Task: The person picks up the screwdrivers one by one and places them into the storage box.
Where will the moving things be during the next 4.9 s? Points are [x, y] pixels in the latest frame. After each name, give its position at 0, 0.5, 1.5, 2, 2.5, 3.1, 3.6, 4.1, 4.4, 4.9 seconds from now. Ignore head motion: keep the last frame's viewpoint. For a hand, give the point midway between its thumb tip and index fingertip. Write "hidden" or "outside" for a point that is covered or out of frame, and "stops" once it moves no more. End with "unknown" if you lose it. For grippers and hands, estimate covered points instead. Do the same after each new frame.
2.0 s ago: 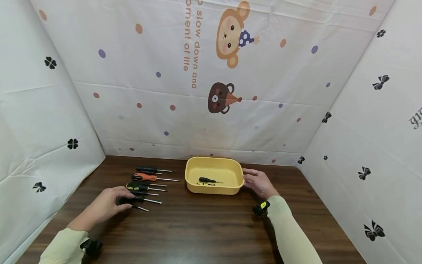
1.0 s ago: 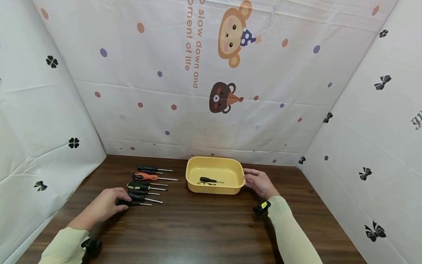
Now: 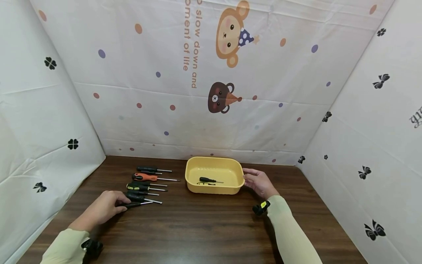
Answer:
slim black screwdriver: [134, 205] [141, 199] [166, 186] [171, 181] [179, 178] [190, 174] [199, 174] [207, 176] [209, 177] [210, 180]
left hand: [127, 210] [136, 203] [162, 189] [168, 184] [175, 179] [186, 175] [196, 174] [204, 177] [207, 178] [208, 180]

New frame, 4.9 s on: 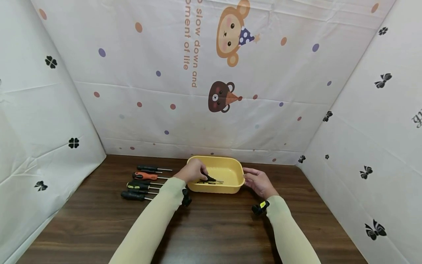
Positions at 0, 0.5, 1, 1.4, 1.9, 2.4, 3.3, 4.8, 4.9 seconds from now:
left hand: [209, 179] [207, 182] [207, 183] [206, 182] [205, 183] [205, 183] [204, 178] [176, 187] [172, 187]

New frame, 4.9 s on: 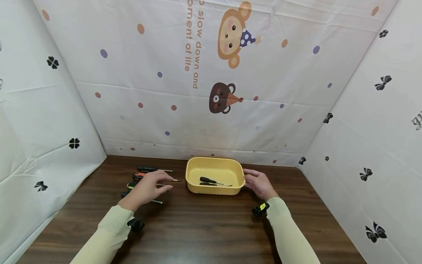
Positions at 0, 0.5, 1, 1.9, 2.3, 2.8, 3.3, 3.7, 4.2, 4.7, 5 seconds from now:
thick black screwdriver: [125, 195] [125, 195] [125, 195] [138, 197] [139, 197] [143, 198] [147, 198] [153, 190] [171, 181] [187, 175] [194, 172]
left hand: [172, 187] [157, 192] [144, 200] [132, 199] [132, 200] [130, 202] [133, 199] [138, 191] [153, 182] [171, 175] [178, 172]

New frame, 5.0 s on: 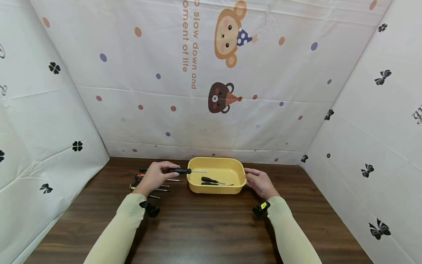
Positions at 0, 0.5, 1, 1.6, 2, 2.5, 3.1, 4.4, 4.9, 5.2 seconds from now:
thick black screwdriver: [187, 171] [197, 168] [207, 167] [212, 168] [214, 171] [214, 173] [214, 175] stops
left hand: [179, 172] [190, 168] [200, 166] [207, 168] [210, 170] [209, 172] [208, 176] [207, 179] [207, 177] [208, 174]

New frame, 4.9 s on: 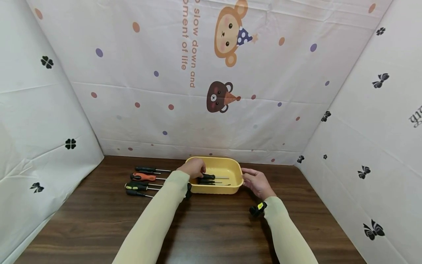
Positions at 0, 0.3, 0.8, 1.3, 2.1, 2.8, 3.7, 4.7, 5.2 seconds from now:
left hand: [204, 177] [205, 174] [206, 169] [202, 169] [184, 172] [166, 180] [148, 189] [137, 195] [134, 197]

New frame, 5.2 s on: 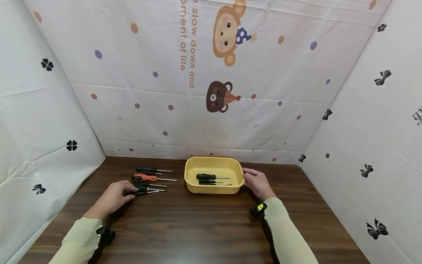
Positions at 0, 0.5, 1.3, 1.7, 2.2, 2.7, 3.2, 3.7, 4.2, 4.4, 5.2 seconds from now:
slim black screwdriver: [142, 193] [143, 194] [150, 188] [161, 182] [168, 177] [175, 173] [183, 170] [192, 167] [200, 165] [202, 164] [206, 164]
left hand: [135, 197] [134, 199] [142, 192] [152, 185] [162, 180] [171, 175] [178, 171] [187, 168] [196, 164] [198, 164] [203, 164]

